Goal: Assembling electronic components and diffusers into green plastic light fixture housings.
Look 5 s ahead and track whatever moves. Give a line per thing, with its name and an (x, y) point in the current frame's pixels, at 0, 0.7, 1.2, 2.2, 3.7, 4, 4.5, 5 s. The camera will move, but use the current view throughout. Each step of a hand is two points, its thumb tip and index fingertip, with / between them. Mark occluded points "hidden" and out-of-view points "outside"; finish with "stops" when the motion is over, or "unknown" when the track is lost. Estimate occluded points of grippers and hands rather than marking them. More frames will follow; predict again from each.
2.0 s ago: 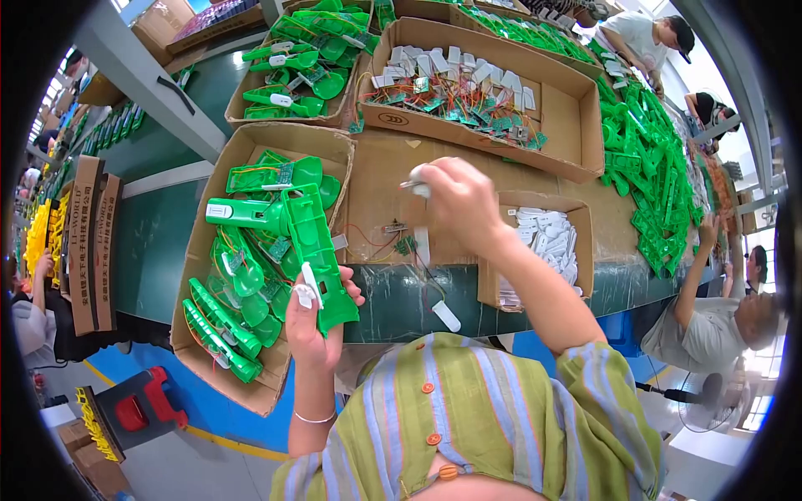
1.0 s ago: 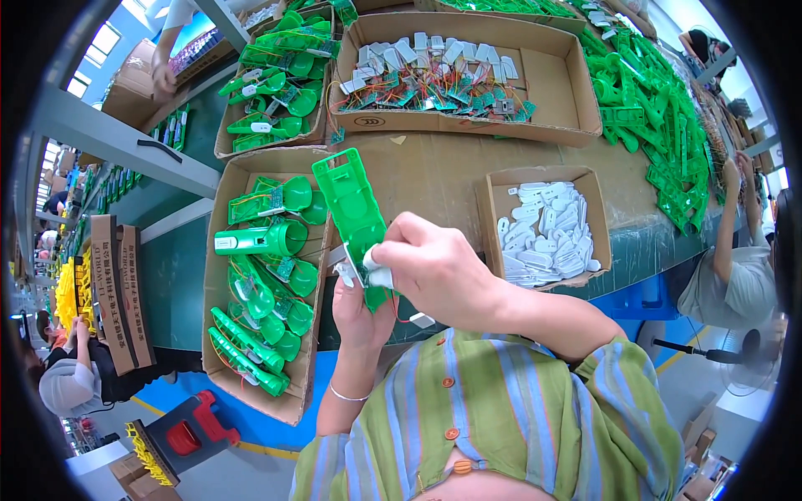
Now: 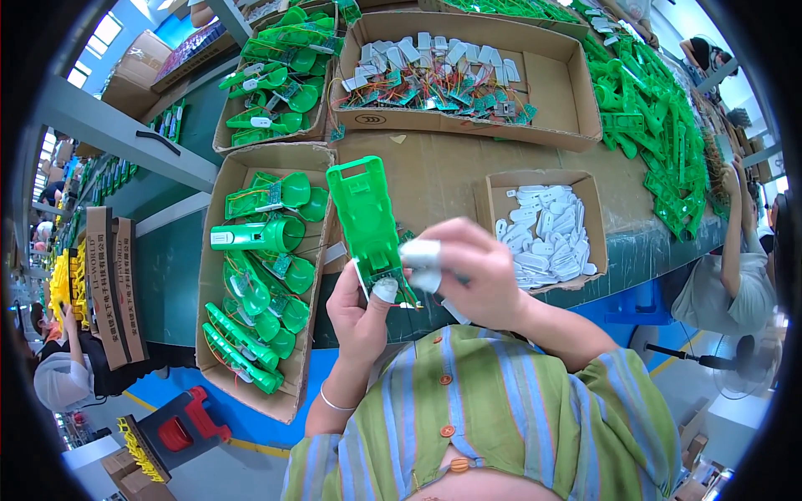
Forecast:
green plastic housing: (368, 228) (344, 220) (358, 223) (360, 244) (380, 272) (217, 338) (271, 296) hidden
white oval switch cover: (361, 278) (334, 255) (353, 269) (350, 273) (373, 325) hidden hidden hidden
circuit board with wires and battery: (386, 278) (367, 264) (373, 269) (369, 279) (404, 323) (242, 356) hidden hidden
left hand: (389, 279)/(380, 247) (357, 259)/(367, 226) (394, 280)/(382, 240) (373, 289)/(385, 255) (407, 334)/(390, 275) (234, 345)/(198, 336) (278, 308)/(238, 289) (367, 258)/(360, 242)
right hand: (423, 273)/(416, 252) (410, 324)/(382, 288) (463, 218)/(458, 209) (448, 243)/(446, 222) (423, 251)/(418, 221) (560, 194)/(556, 183) (641, 133)/(645, 116) (639, 182)/(640, 169)

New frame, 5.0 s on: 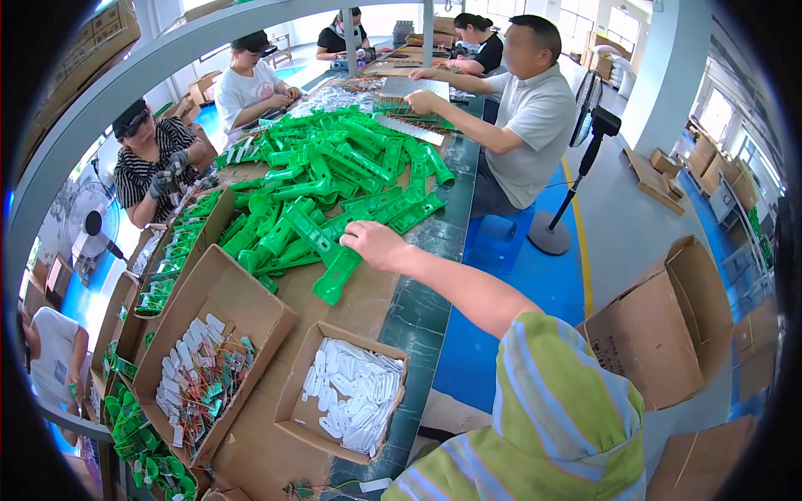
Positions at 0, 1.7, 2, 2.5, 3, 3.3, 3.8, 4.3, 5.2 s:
green plastic housing: (343, 263) outside outside outside outside outside outside outside outside
circuit board with wires and battery: (303, 490) hidden (305, 488) outside outside outside outside outside outside
right hand: (358, 248)/(347, 241) outside/(311, 497) (305, 468)/(289, 467) (307, 498)/(300, 496) outside outside outside outside outside

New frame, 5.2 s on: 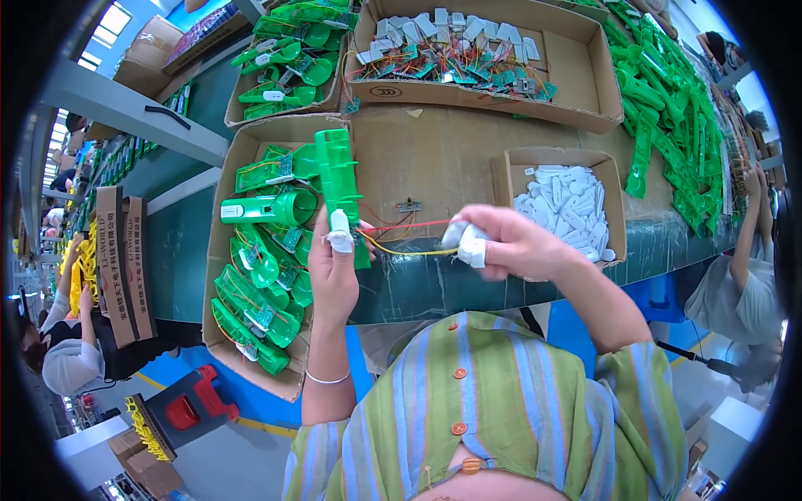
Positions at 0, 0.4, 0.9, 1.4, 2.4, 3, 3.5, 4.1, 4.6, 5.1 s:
green plastic housing: (341, 198) (372, 216) (398, 218) (391, 212) (393, 222) (394, 220) (382, 218) (396, 228) (393, 220) (368, 219)
white oval switch cover: (340, 227) (353, 243) (379, 250) (386, 256) (375, 256) (378, 256) (362, 254) (416, 260) (383, 259) (359, 264)
circuit board with wires and battery: (357, 235) (373, 252) (395, 261) (403, 266) (392, 268) (392, 266) (385, 263) (400, 269) (411, 274) (399, 274)
left hand: (344, 231)/(350, 204) (339, 234)/(375, 214) (366, 245)/(409, 222) (375, 256)/(396, 223) (349, 259)/(394, 229) (360, 264)/(399, 223) (333, 255)/(401, 234) (455, 311)/(379, 224) (383, 280)/(390, 238) (369, 271)/(389, 254)
right hand: (460, 265)/(452, 256) (474, 200)/(480, 188) (435, 261)/(443, 228) (416, 275)/(426, 245) (429, 293)/(421, 264) (426, 302)/(417, 275) (459, 293)/(421, 236) (435, 280)/(436, 256) (425, 280)/(420, 255) (421, 283)/(418, 270)

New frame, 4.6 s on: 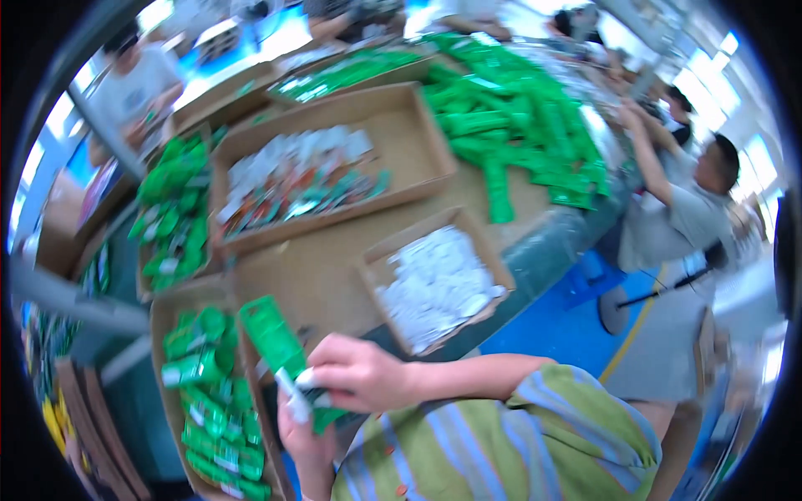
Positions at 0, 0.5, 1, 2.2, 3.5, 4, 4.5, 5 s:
green plastic housing: (286, 357) (270, 359) (260, 367) (286, 362) (304, 330) (303, 363) (193, 422) (218, 459)
white oval switch cover: (291, 390) (281, 397) (265, 405) (290, 395) hidden hidden hidden hidden
circuit board with wires and battery: (315, 395) (304, 398) (293, 402) (315, 387) hidden hidden hidden hidden
green plastic housing: (497, 188) (497, 188) (497, 188) (497, 188) (497, 188) (497, 188) (481, 188) (392, 217)
left hand: (295, 407)/(292, 370) (290, 400)/(301, 380) (286, 403)/(286, 371) (322, 388)/(304, 367) (335, 392)/(305, 347) (335, 405)/(322, 373) (206, 442)/(179, 430) (236, 444)/(203, 421)
right hand: (327, 395)/(309, 381) (324, 400)/(312, 393) (347, 405)/(307, 367) (329, 330)/(318, 318) (327, 315)/(313, 294) (312, 335)/(296, 317) (463, 201)/(476, 176) (420, 285)/(420, 225)

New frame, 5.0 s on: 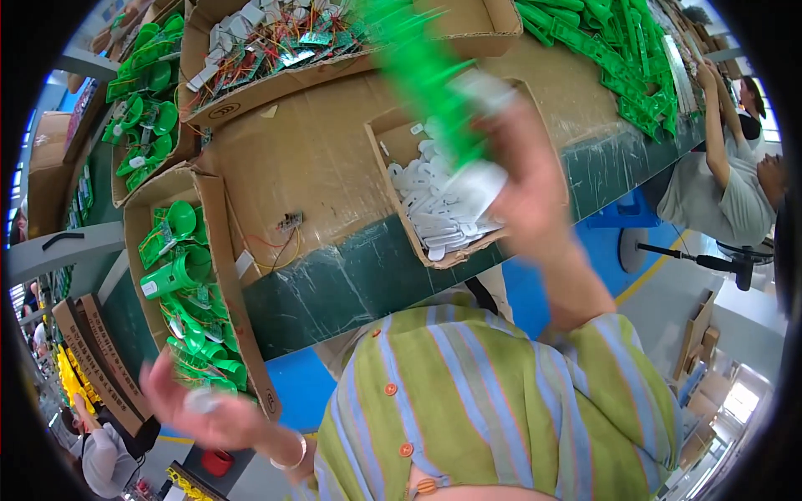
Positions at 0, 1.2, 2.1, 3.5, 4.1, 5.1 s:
green plastic housing: (424, 78) (277, 240) (255, 275) (208, 290) (221, 285) (250, 249)
white oval switch cover: hidden (292, 267) (270, 303) (240, 342) (242, 340) (253, 306)
circuit board with wires and battery: (292, 219) (292, 219) (288, 222) (307, 265) (283, 302) (253, 321)
left hand: (202, 385)/(169, 355) (301, 295)/(245, 247) (276, 313)/(251, 284) (242, 340)/(224, 283) (250, 345)/(234, 283) (255, 319)/(252, 271)
right hand: (455, 180)/(468, 90) (299, 268)/(290, 252) (308, 216)/(298, 196) (335, 263)/(299, 248) (314, 277)/(302, 271) (289, 294)/(267, 292)

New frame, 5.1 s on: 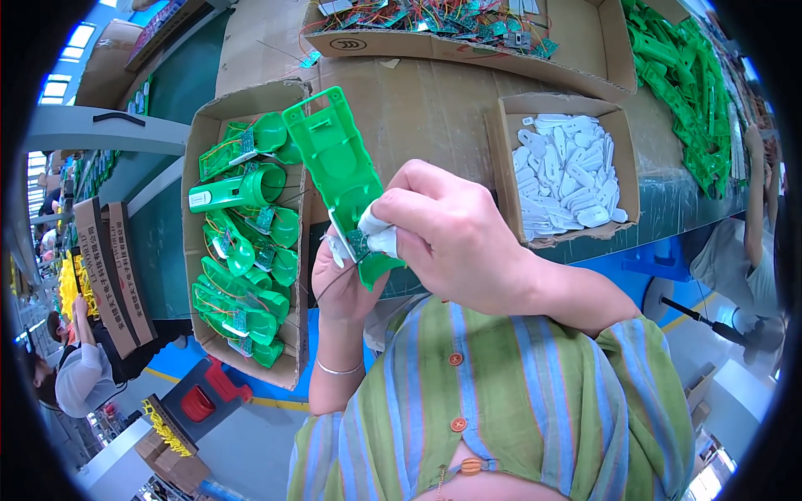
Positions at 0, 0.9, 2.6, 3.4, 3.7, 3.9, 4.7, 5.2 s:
green plastic housing: (343, 182) (354, 185) (273, 177) (323, 199) (403, 218) (396, 210) (442, 222) (425, 208)
white oval switch cover: (342, 235) (351, 235) (292, 245) (351, 265) (396, 276) (385, 266) (412, 280) (408, 251)
circuit board with wires and battery: (360, 243) (367, 242) (311, 233) (364, 259) (418, 269) (406, 263) (436, 279) (424, 258)
left hand: (341, 250)/(351, 200) (356, 250)/(360, 204) (328, 235)/(299, 189) (400, 250)/(359, 219) (416, 271)/(386, 205) (403, 268)/(387, 200) (439, 300)/(435, 209) (437, 282)/(436, 201)
right hand: (401, 226)/(383, 217) (408, 265)/(395, 240) (454, 200)/(449, 179) (401, 268)/(386, 246) (439, 197)/(415, 162) (451, 171)/(422, 127) (461, 188)/(450, 136) (449, 166)/(435, 121)

